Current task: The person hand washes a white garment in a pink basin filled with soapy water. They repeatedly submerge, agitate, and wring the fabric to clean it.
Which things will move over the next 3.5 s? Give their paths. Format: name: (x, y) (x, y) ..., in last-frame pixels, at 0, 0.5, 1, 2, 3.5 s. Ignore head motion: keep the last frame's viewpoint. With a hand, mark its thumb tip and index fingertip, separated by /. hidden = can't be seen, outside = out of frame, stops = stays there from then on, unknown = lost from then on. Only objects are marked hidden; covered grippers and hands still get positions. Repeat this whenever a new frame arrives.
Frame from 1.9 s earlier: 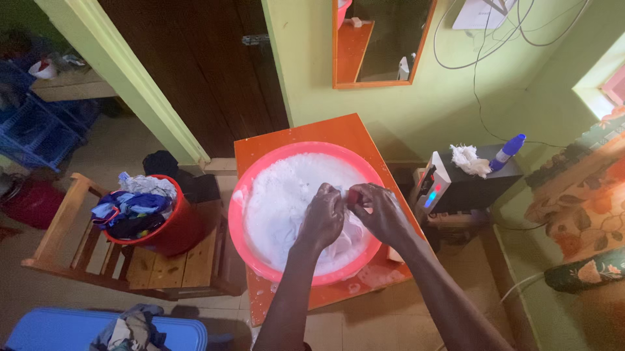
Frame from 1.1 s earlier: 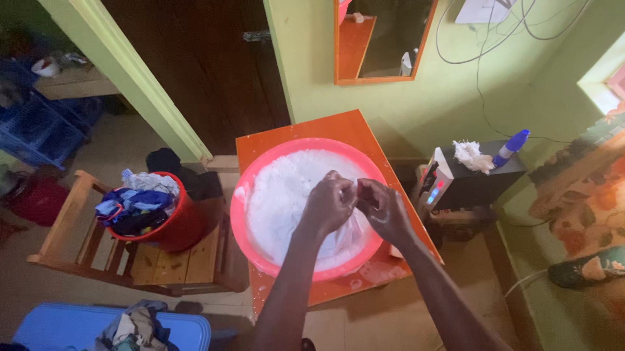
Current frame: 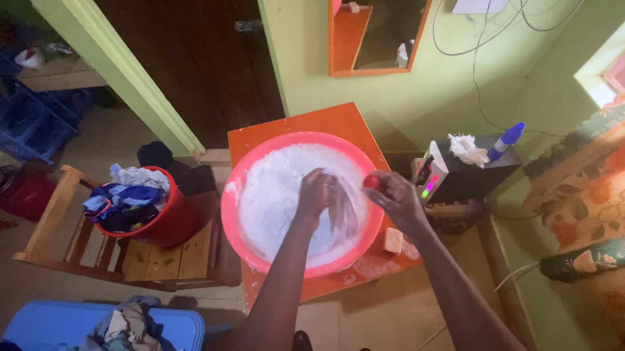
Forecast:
white garment: (334, 210) (311, 225) stops
small red cap: (371, 182) (414, 201) (413, 220) (408, 234) (408, 234)
left hand: (329, 179)/(335, 180) (363, 201)/(353, 186) (381, 203)/(376, 192) (372, 202)/(369, 194) (259, 197)/(260, 200)
right hand: (369, 193)/(372, 180) (407, 206)/(417, 199) (405, 224)/(418, 220) (410, 215)/(419, 209) (297, 202)/(301, 196)

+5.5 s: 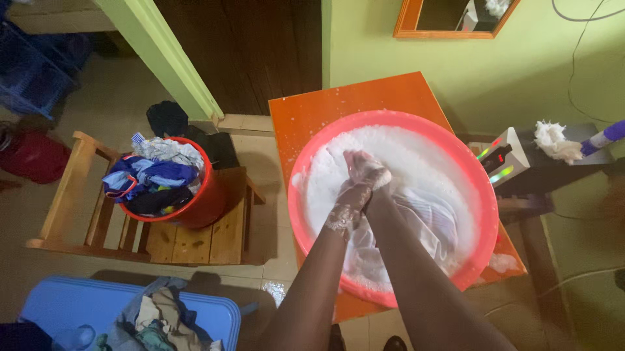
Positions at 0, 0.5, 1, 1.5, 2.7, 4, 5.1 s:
white garment: (395, 222) (398, 220) (396, 220) (393, 217) (404, 240) (411, 241) (397, 239)
left hand: (370, 171)/(367, 169) (367, 171)/(371, 178) (353, 164)/(366, 173) (345, 155)/(357, 164) (440, 142)/(420, 147) (414, 148)/(418, 157) (404, 122)/(402, 130)
right hand: (357, 175)/(352, 154) (400, 182)/(376, 177) (360, 175)/(370, 175) (361, 165)/(366, 170) (450, 135)/(430, 135) (435, 119)/(428, 125) (400, 127)/(393, 136)

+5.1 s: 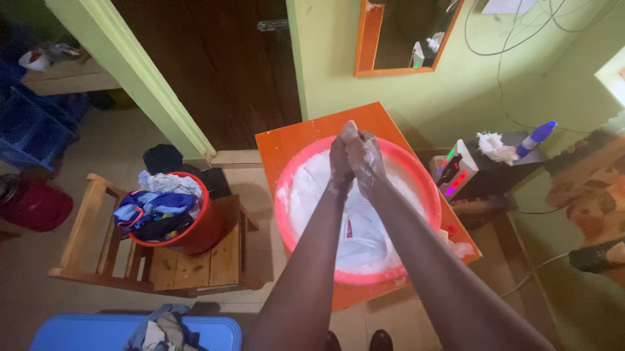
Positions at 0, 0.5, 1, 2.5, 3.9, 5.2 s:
left hand: (355, 133)/(356, 139) (343, 150)/(352, 155) (345, 143)/(353, 152) (332, 152)/(352, 165) (353, 185)/(351, 189) (337, 201)/(343, 192)
right hand: (349, 135)/(347, 142) (342, 152)/(348, 156) (372, 149)/(351, 150) (358, 175)/(341, 163) (376, 196)/(378, 192) (383, 186)/(362, 190)

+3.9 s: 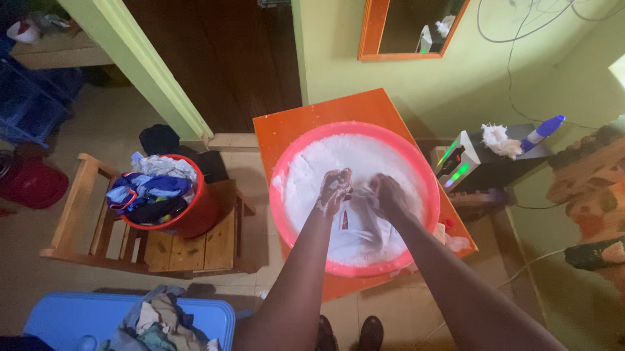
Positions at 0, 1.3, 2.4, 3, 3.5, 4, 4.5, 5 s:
white garment: (359, 219) (350, 215) (344, 209) (352, 197) (350, 200) (350, 206) (363, 207) (369, 208)
left hand: (350, 177)/(348, 181) (334, 192)/(340, 183) (319, 164)/(328, 156) (334, 175)/(337, 166) (324, 169)/(330, 160) (330, 165)/(331, 159) (355, 177)/(359, 169) (356, 188)/(355, 194)
right hand: (373, 189)/(375, 185) (381, 180)/(360, 183) (353, 197)/(351, 187) (376, 165)/(371, 168) (370, 172)/(367, 167) (365, 193)/(361, 187) (387, 185)/(377, 183) (402, 173)/(387, 170)

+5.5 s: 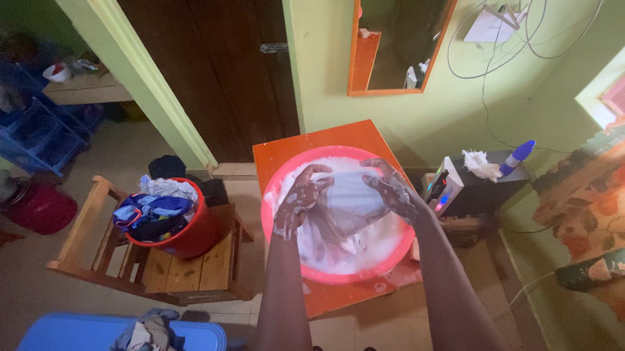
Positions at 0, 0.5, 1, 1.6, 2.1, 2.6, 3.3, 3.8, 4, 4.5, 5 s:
white garment: (349, 207) (345, 210) (352, 195) (357, 197) (362, 196) (365, 197) (369, 206) (359, 202) (361, 200) (360, 197) (357, 204)
left hand: (330, 180)/(331, 178) (336, 198)/(337, 188) (325, 174)/(329, 166) (350, 155)/(362, 169) (366, 167)/(372, 181) (367, 172)/(374, 185) (373, 176)/(372, 181) (371, 183)/(368, 184) (374, 185)/(371, 182) (377, 178)/(372, 176) (367, 185)/(366, 184)
right hand: (366, 180)/(365, 171) (373, 185)/(362, 186) (397, 157)/(372, 156) (360, 182)/(369, 170) (364, 205)/(376, 179) (370, 179)/(379, 164) (380, 160)/(374, 166) (383, 160)/(364, 176) (386, 162)/(368, 174) (383, 158)/(369, 172) (377, 162)/(366, 179)

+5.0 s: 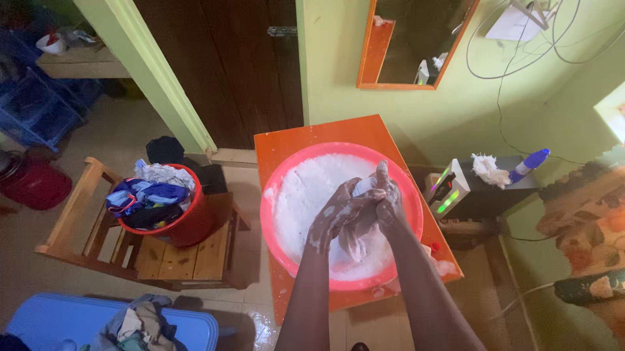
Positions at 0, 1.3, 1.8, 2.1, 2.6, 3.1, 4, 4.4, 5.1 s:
white garment: (361, 213) (356, 225) (347, 228) (355, 217) (354, 203) (345, 203) (338, 210) (336, 213) (333, 213)
left hand: (375, 195)/(373, 191) (360, 193)/(360, 200) (328, 184)/(330, 203) (336, 185)/(340, 200) (327, 166)/(333, 186) (336, 159)/(340, 175) (329, 165)/(332, 183) (322, 166)/(329, 181) (314, 180)/(321, 194)
right hand: (386, 168)/(372, 185) (392, 166)/(391, 170) (365, 210)/(358, 215) (381, 194)/(376, 186) (392, 167)/(371, 171) (354, 163)/(350, 162) (345, 174)/(347, 173) (343, 180)/(346, 179) (335, 174)/(338, 177)

